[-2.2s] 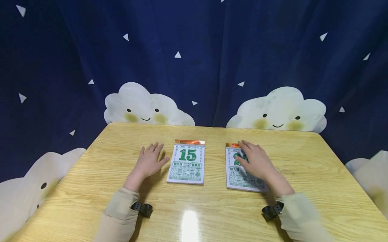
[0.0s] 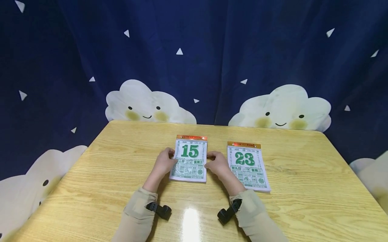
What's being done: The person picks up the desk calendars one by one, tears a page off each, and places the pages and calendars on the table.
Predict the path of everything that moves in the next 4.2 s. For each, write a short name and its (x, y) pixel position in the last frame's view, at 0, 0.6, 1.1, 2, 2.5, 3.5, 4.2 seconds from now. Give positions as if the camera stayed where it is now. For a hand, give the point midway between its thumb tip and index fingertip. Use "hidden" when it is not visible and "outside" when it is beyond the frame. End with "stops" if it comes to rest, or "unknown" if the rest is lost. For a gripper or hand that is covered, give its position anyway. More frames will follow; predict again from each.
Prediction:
tear-off calendar with green print and red-gold binding: (189, 159) (196, 149) (201, 146) (211, 140) (209, 141) stops
calendar page with green number 15: (189, 160) (196, 151) (201, 148) (211, 142) (209, 143) stops
left hand: (177, 156) (181, 148) (185, 143) (192, 140) stops
right hand: (208, 160) (214, 150) (220, 145) (230, 139) (229, 141) (208, 164) (210, 163)

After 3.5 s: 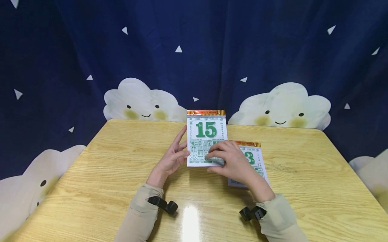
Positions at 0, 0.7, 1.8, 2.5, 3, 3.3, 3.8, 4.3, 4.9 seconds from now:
tear-off calendar with green print and red-gold binding: (207, 138) (207, 142) (209, 149) (209, 151) (211, 157) stops
calendar page with green number 15: (207, 141) (207, 142) (219, 126) (226, 125) (231, 129) (231, 129) (233, 130) (232, 131) (234, 128)
left hand: (189, 139) (191, 140) (191, 144) (191, 143) (194, 149) stops
right hand: (208, 164) (210, 163) (236, 124) (244, 120) (244, 120) (244, 119) (246, 120) (247, 118) (250, 117)

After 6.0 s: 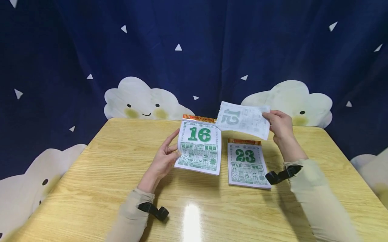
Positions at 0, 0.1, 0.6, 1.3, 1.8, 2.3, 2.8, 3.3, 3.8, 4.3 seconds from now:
tear-off calendar with green print and red-gold binding: (199, 145) (197, 144) (197, 147) (180, 147) (173, 150) (173, 152) (171, 153) (167, 154) stops
calendar page with green number 15: (243, 120) (243, 122) (244, 119) (239, 124) (226, 124) (208, 138) (208, 146) (206, 153) (203, 155) (203, 157)
left hand: (182, 143) (180, 142) (178, 144) (164, 144) (158, 146) (159, 149) (157, 150) (153, 154) (152, 153) (167, 147)
right hand: (261, 113) (265, 113) (267, 111) (258, 115) (239, 114) (214, 136) (205, 156) (199, 168) (194, 170) (208, 162)

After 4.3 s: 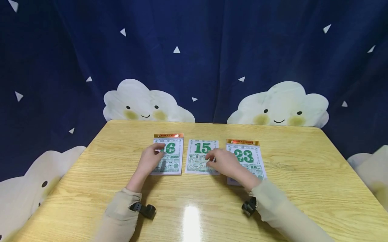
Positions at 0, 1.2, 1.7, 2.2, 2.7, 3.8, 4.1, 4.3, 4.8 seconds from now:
tear-off calendar with green print and red-gold binding: (246, 164) (246, 164) (246, 164) (245, 164) (244, 160) (227, 142) (220, 141) (217, 143) (215, 145)
calendar page with green number 23: (246, 165) (246, 165) (246, 165) (245, 165) (244, 162) (227, 144) (220, 143) (217, 145) (215, 147)
left hand: (166, 148) (220, 158) (228, 164) (229, 166) (227, 161) (209, 139) (201, 140) (199, 141) (196, 141)
right hand: (207, 162) (248, 157) (261, 160) (263, 161) (263, 155) (246, 138) (240, 137) (237, 137) (234, 139)

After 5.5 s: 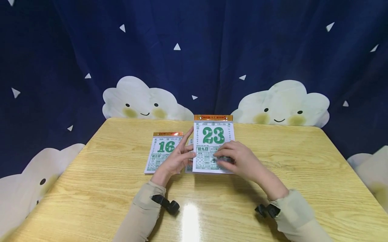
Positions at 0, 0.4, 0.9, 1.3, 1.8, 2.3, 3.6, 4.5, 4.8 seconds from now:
calendar page with green number 23: (215, 146) (213, 148) (215, 146) (215, 146) (215, 143) (223, 134) (246, 118) (266, 119) (268, 122)
right hand: (217, 160) (213, 172) (215, 169) (216, 166) (220, 158) (235, 134) (270, 117) (290, 120) (291, 122)

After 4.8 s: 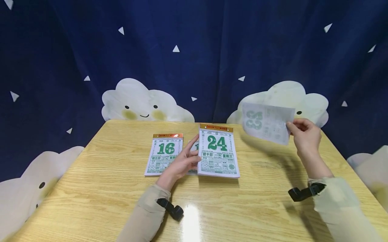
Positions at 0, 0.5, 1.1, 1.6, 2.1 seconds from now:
tear-off calendar with green print and red-gold binding: (218, 151) (223, 154) (230, 157) (235, 157) (238, 156)
calendar page with green number 23: (267, 123) (271, 129) (268, 140) (270, 150) (275, 156)
left hand: (201, 146) (208, 148) (215, 149) (221, 150) (224, 151)
right hand: (291, 122) (293, 126) (282, 146) (281, 161) (279, 172)

